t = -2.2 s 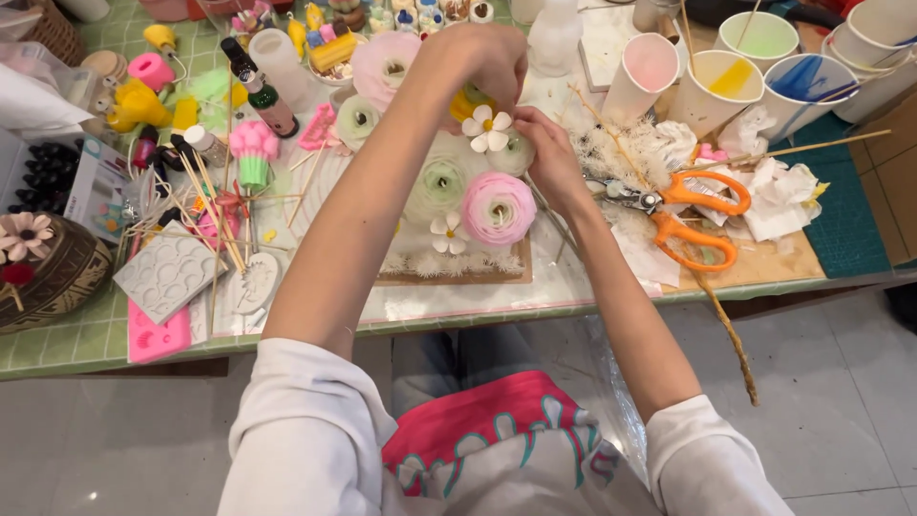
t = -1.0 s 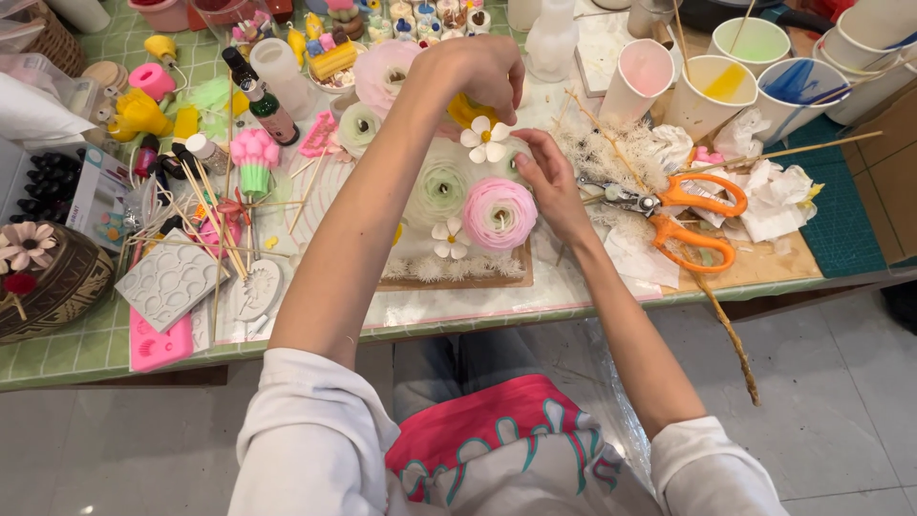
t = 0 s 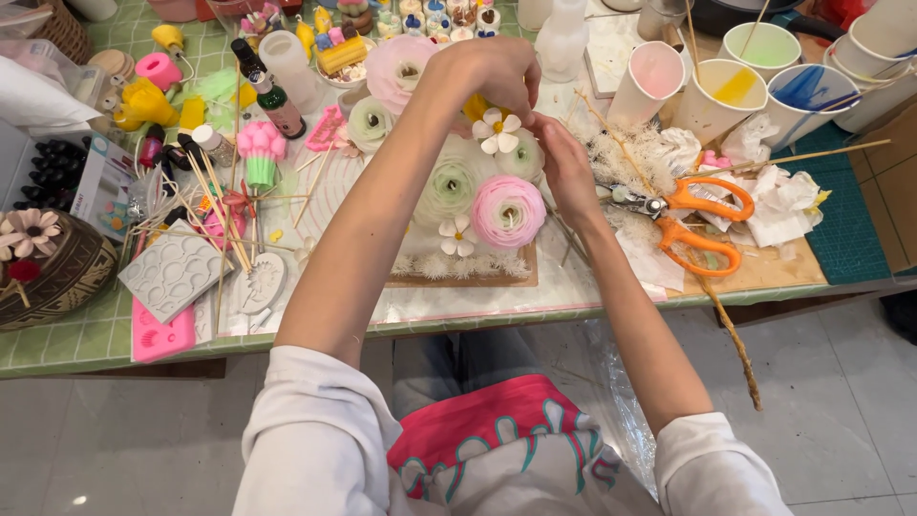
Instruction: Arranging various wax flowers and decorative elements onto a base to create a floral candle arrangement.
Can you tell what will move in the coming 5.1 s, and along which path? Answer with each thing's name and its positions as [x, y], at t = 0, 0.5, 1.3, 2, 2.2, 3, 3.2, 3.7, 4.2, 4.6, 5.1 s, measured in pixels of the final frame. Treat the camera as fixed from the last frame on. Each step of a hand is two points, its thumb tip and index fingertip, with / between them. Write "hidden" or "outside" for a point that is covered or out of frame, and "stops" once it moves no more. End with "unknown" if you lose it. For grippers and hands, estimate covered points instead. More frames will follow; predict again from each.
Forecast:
white daisy wax flower on stem: [497, 130] [497, 130] [497, 130] hidden hidden [514, 150] [513, 147] [510, 146] [497, 144] [518, 139] [509, 125]
left hand: [524, 124]/[521, 110] [522, 121]/[524, 108] [512, 117]/[520, 100] [528, 130]/[512, 113] [534, 153]/[511, 139] [531, 109]/[521, 112] [508, 118]/[516, 116] [522, 102]/[505, 109] [509, 105]/[492, 116] [516, 110]/[509, 112] [503, 102]/[506, 100]
right hand: [550, 126]/[524, 114] [565, 151]/[559, 149] [532, 158]/[525, 134] [525, 171]/[534, 127] [523, 170]/[530, 126] [523, 172]/[533, 126] [519, 178]/[535, 122] [515, 184]/[535, 123] [519, 182]/[538, 125] [543, 156]/[542, 126] [570, 153]/[562, 131]

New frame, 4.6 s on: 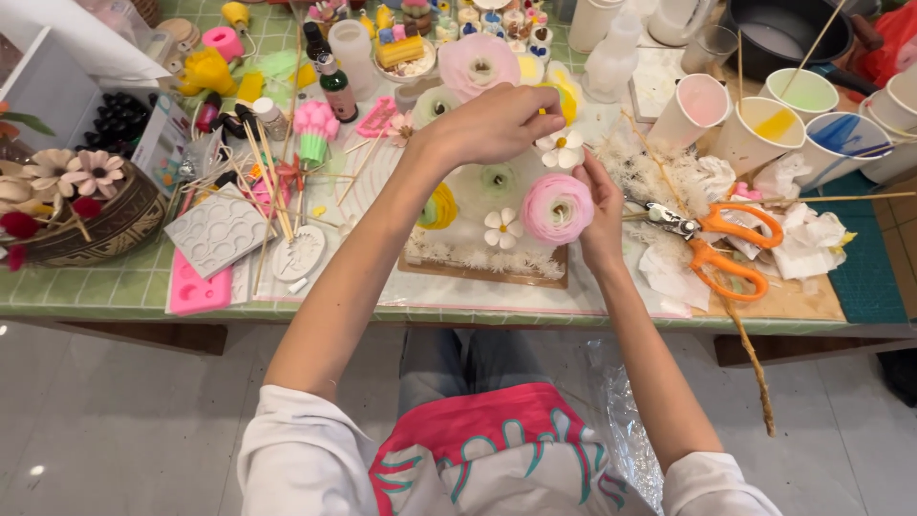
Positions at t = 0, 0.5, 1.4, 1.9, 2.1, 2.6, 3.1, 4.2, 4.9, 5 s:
white daisy wax flower on stem: [560, 146] [554, 132] [554, 132] [554, 132] [554, 132] [554, 132] [554, 132] [554, 132] [554, 103] [555, 101]
thin wooden skewer: hidden hidden [596, 124] [589, 133] [576, 137] [580, 134] [613, 143] [581, 124] stops
small pale green wax ranunculus: [559, 158] [559, 158] [559, 158] [559, 158] [559, 158] [559, 158] [559, 158] [549, 136] [560, 127] [557, 128]
left hand: [560, 121]/[551, 122] [550, 111]/[551, 110] [543, 120]/[560, 103] [566, 118]/[569, 93] [570, 111]/[572, 86] [595, 94]/[597, 81] [586, 95]/[596, 61] [569, 79]/[557, 52] [563, 127]/[544, 124] [562, 123]/[543, 122]
right hand: [574, 168]/[576, 142] [601, 169]/[594, 149] [584, 154]/[584, 163] [576, 177]/[572, 161] [571, 188]/[570, 171] [563, 190]/[562, 180] [609, 173]/[614, 151] [537, 177]/[538, 107] [535, 168]/[546, 109] [532, 168]/[546, 111]

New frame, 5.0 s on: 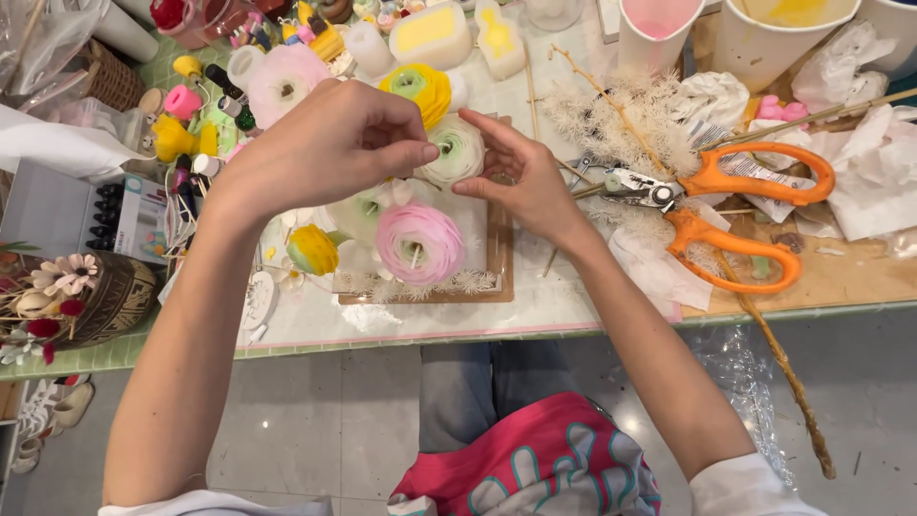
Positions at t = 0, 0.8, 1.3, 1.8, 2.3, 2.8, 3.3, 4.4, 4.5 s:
white daisy wax flower on stem: [383, 150] [381, 134] [92, 137] [218, 117] [410, 123] [432, 133] [52, 302] [330, 332] [330, 332]
left hand: [429, 157]/[415, 157] [428, 83]/[415, 103] [64, 30]/[143, 73] [212, 27]/[252, 48] [448, 53]/[442, 83] [465, 83]/[452, 104] [29, 252]/[86, 243] [468, 138]/[472, 79] [453, 157]/[465, 96]
right hand: [454, 195]/[458, 111] [461, 190]/[468, 108] [447, 210]/[465, 139] [479, 198]/[479, 132] [481, 193]/[479, 126] [475, 202]/[472, 117] [465, 185]/[460, 156] stops

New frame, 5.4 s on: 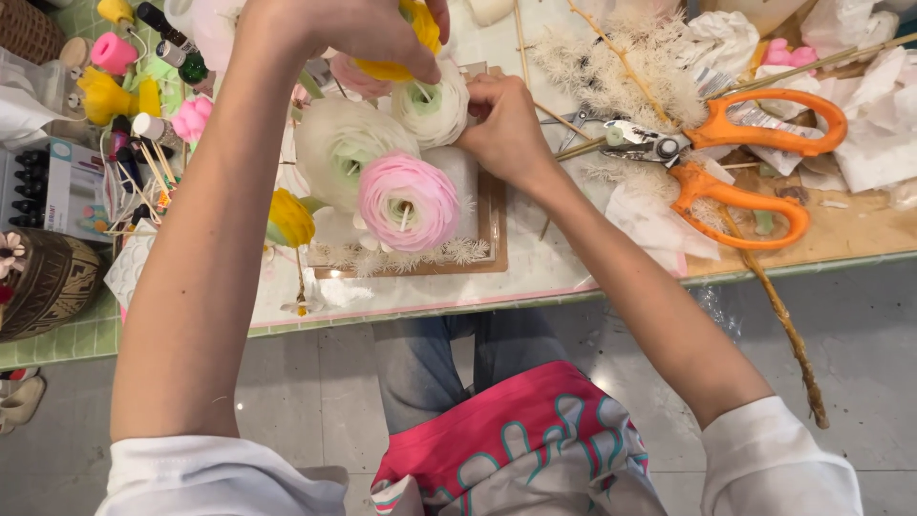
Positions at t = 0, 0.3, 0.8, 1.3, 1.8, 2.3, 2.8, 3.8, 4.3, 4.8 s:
left hand: [435, 81]/[438, 32] [427, 83]/[429, 30] [431, 81]/[429, 29] [443, 82]/[439, 29] [440, 72]/[441, 7] [415, 118]/[395, 131] [399, 88]/[385, 75] [421, 49]/outside [290, 309]/[272, 287] [362, 286]/[353, 276]
right hand: [433, 128]/[438, 107] [441, 148]/[437, 112] [427, 154]/[436, 68] [428, 151]/[448, 64] [446, 140]/[452, 69] [449, 145]/[454, 77] [455, 144]/[458, 81] [425, 109]/[418, 103] [431, 109]/[418, 88] [430, 119]/[420, 97]

